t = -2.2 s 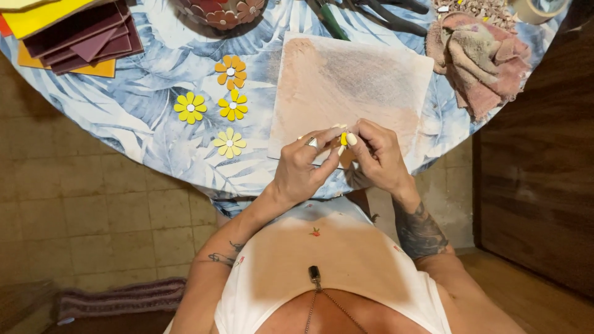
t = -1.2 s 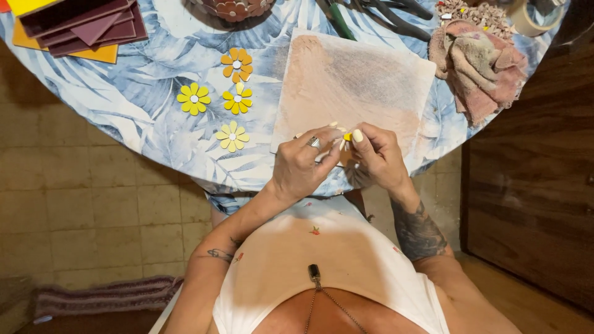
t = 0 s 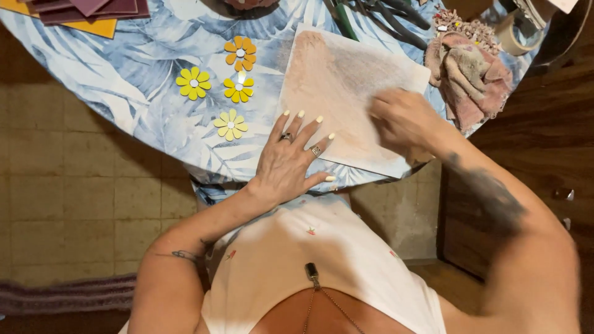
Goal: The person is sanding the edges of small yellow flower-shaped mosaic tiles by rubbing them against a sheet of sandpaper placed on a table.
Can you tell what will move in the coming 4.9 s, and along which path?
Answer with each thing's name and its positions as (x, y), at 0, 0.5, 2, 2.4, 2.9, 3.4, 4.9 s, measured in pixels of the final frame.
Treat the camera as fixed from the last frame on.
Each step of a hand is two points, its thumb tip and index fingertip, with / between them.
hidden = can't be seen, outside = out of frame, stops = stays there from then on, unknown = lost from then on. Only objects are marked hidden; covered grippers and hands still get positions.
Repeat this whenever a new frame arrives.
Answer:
small yellow petal-shaped tile: hidden hidden (356, 124) (309, 102) (256, 77) (250, 63) (225, 66)
left hand: (331, 175)/(329, 140) (330, 177)/(328, 141) (346, 138)/(350, 120) (323, 140)/(317, 139) (224, 130)/(229, 112) (197, 115)/(191, 90) (194, 115)/(184, 90)
right hand: (372, 119)/(378, 116) (299, 88)/(305, 88) (361, 121)/(359, 138) (332, 121)/(335, 130) (261, 69)/(265, 67) (261, 71)/(260, 56) (234, 63)/(231, 55)

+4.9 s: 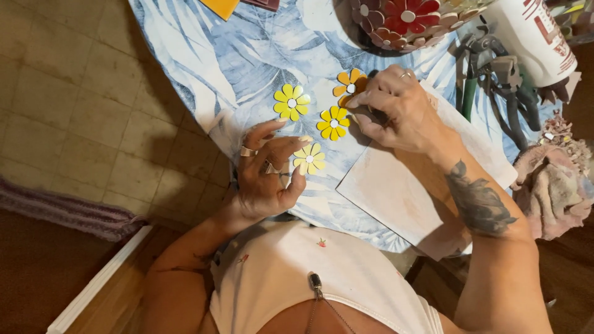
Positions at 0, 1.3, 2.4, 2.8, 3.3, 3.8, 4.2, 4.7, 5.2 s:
small yellow petal-shaped tile: (343, 113) (342, 113) (345, 115) (387, 166) (453, 240) (438, 232) hidden hidden hidden
left hand: (301, 165)/(306, 142) (301, 162)/(307, 141) (300, 161)/(308, 142) (346, 191)/(357, 172) (452, 242)/(434, 247) (438, 235)/(425, 235) (389, 260)/(406, 229) (387, 268)/(403, 230) (385, 265)/(402, 229)
right hand: (354, 114)/(355, 105) (348, 115)/(349, 109) (352, 119)/(354, 109) (392, 175)/(395, 160) (455, 246)/(457, 231) (448, 229)/(437, 236) (396, 168)/(405, 170) (433, 198)/(437, 202) (462, 225)/(466, 227)

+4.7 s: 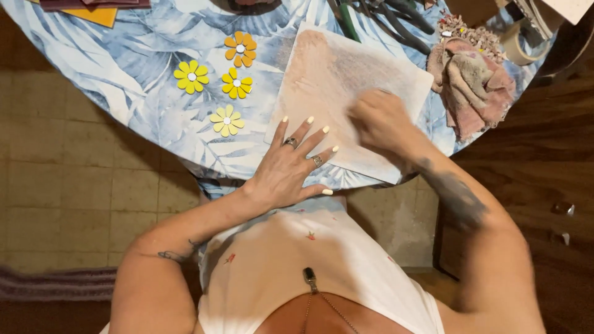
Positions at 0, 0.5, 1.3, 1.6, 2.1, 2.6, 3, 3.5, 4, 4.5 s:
small yellow petal-shaped tile: hidden hidden hidden hidden hidden (368, 126) (361, 130) (349, 134) (337, 138) hidden
left hand: (329, 191)/(332, 151) (328, 189)/(331, 150) (327, 194)/(329, 150) (327, 194)/(329, 151) (326, 194)/(325, 153) (328, 193)/(330, 148) (327, 192)/(329, 149) (327, 155)/(331, 127) (328, 147)/(334, 132) (335, 155)/(336, 132)
right hand: (349, 113)/(356, 117) (390, 131)/(395, 132) (331, 99)/(335, 104) (348, 108)/(356, 111) (298, 91)/(305, 93) (375, 122)/(376, 133) (367, 122)/(376, 140) (342, 136)/(353, 145) (342, 130)/(345, 145) (352, 139)/(355, 140)

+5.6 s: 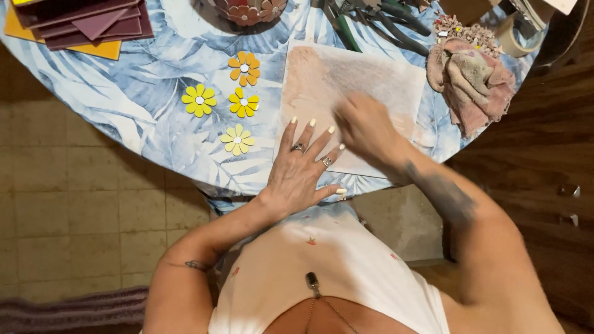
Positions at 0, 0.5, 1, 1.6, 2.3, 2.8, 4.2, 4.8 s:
small yellow petal-shaped tile: hidden hidden (378, 146) (373, 147) (365, 153) (368, 156) hidden (373, 148)
left hand: (342, 188)/(339, 149) (346, 191)/(343, 150) (369, 167)/(370, 142) (365, 154)/(368, 143) (361, 165)/(364, 148) (364, 178)/(359, 155) (346, 200)/(342, 156) (362, 167)/(358, 142)
right hand: (339, 116)/(343, 117) (409, 145)/(413, 149) (381, 144)/(381, 159) (372, 153)/(367, 170) (375, 157)/(372, 175) (374, 155)/(377, 167) (333, 117)/(341, 115) (377, 147)/(381, 166)

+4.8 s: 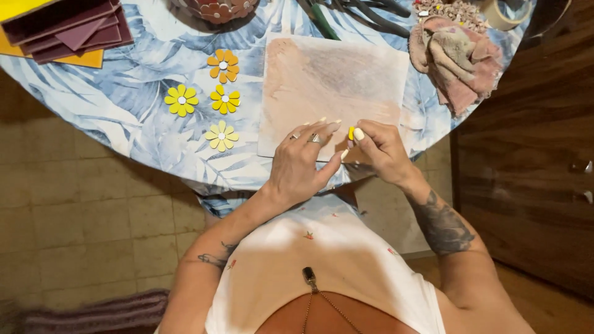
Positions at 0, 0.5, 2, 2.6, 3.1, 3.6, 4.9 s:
small yellow petal-shaped tile: (352, 134) (342, 135) hidden hidden hidden (349, 113) hidden
left hand: (343, 154)/(336, 129) (339, 146)/(338, 128) (321, 184)/(317, 142) (322, 185)/(316, 141) (321, 185)/(317, 141) (329, 162)/(315, 133) (324, 175)/(317, 142)
right hand: (355, 132)/(361, 151) (345, 135)/(353, 156) (373, 138)/(375, 135) (359, 136)/(361, 133) (292, 68)/(301, 79) (353, 110)/(355, 119) (336, 136)/(342, 134)

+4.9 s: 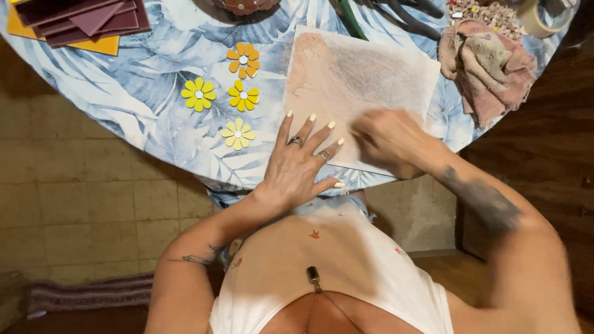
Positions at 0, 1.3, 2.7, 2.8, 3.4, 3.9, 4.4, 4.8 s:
small yellow petal-shaped tile: hidden hidden (367, 137) (368, 139) hidden hidden hidden (361, 123)
left hand: (342, 181)/(337, 146) (340, 191)/(340, 145) (362, 148)/(363, 139) (363, 151)/(363, 140) (356, 171)/(356, 142) (338, 180)/(341, 146) (344, 181)/(341, 144) (351, 136)/(347, 130)
right hand: (356, 140)/(363, 138) (378, 151)/(390, 146) (372, 136)/(369, 158) (372, 137)/(369, 160) (381, 148)/(388, 152) (326, 50)/(333, 65) (423, 109)/(426, 107) (366, 127)/(358, 132)

